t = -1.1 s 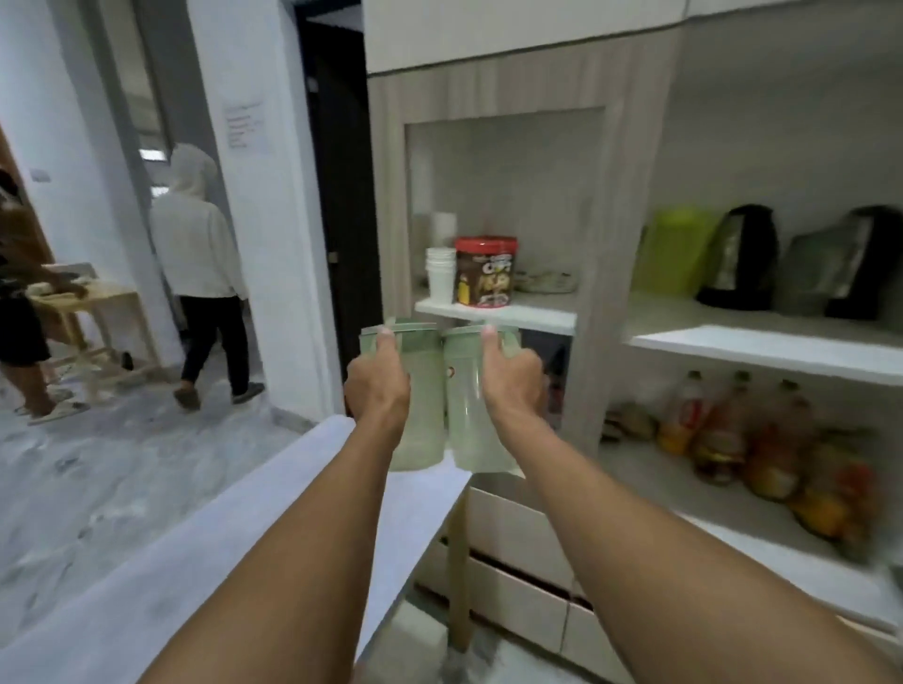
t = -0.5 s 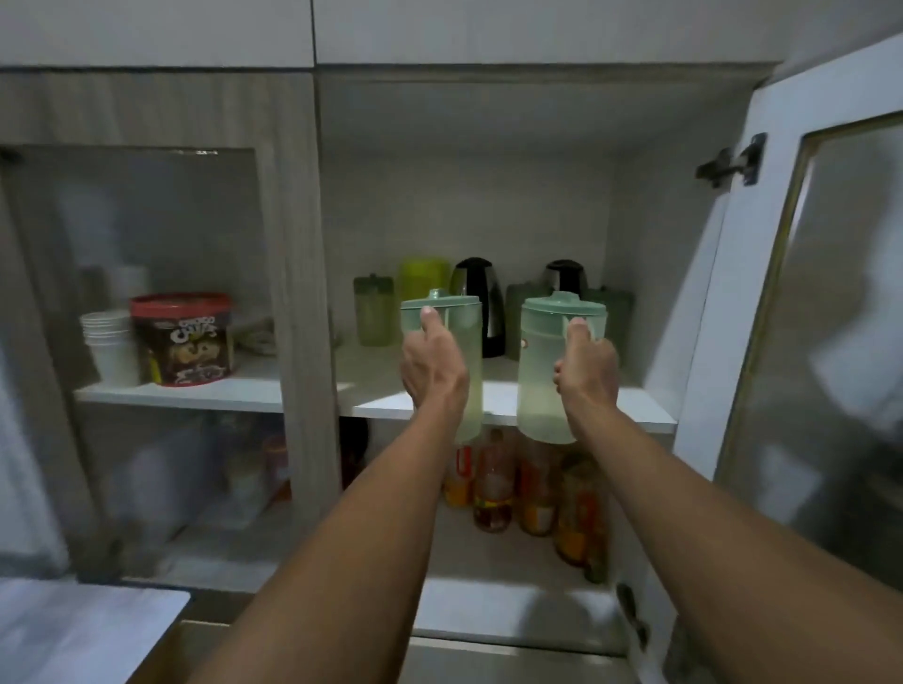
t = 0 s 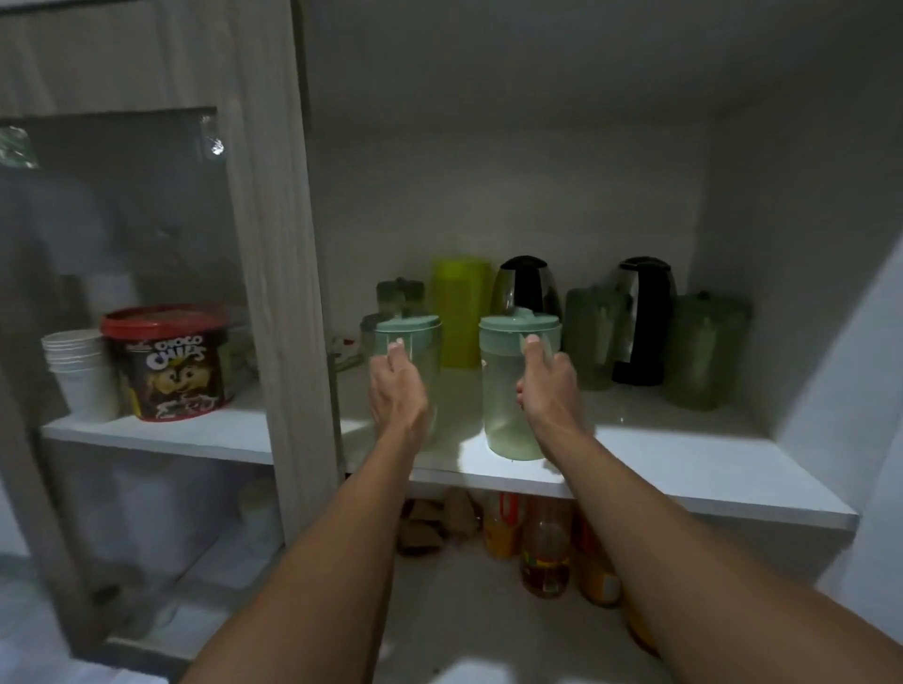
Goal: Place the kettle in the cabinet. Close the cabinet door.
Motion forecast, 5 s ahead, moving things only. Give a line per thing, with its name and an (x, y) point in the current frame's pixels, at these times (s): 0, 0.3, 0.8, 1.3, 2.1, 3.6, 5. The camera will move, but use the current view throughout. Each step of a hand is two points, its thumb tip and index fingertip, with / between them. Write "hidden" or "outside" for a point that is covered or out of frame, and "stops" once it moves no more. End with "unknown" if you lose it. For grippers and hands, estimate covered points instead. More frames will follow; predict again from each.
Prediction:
translucent green lidded pitcher: (411, 378) (380, 339) (392, 318) (395, 321) (372, 329) hidden hidden
translucent green lidded pitcher: (515, 385) (464, 345) (443, 328) (442, 329) (431, 332) stops
left hand: (391, 342)/(406, 363) (372, 322)/(380, 339) (376, 309)/(389, 321) (390, 302)/(387, 332) (438, 340)/(427, 363) unknown
right hand: (536, 335)/(530, 360) (473, 313)/(468, 339) (451, 301)/(449, 317) (461, 298)/(455, 323) (509, 340)/(532, 353) unknown

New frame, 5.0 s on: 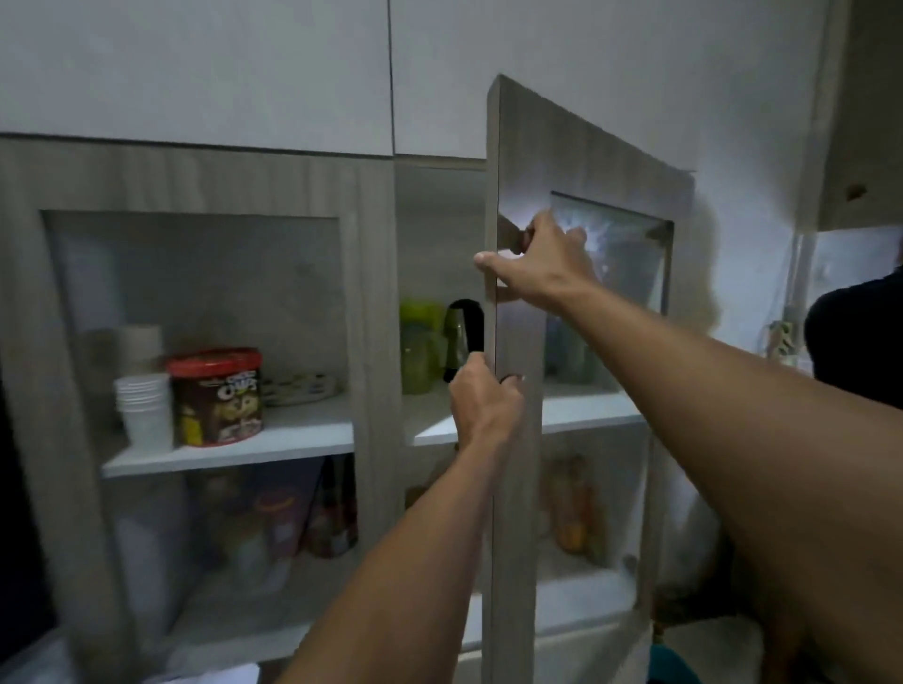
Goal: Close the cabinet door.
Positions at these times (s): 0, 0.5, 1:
wood-framed glass cabinet door: (593, 409) (545, 353) (517, 342)
left hand: (518, 372)/(500, 369) (427, 341)/(404, 335) (420, 332)/(383, 318)
right hand: (476, 253)/(523, 236) (398, 266)/(437, 245) (406, 266)/(427, 252)

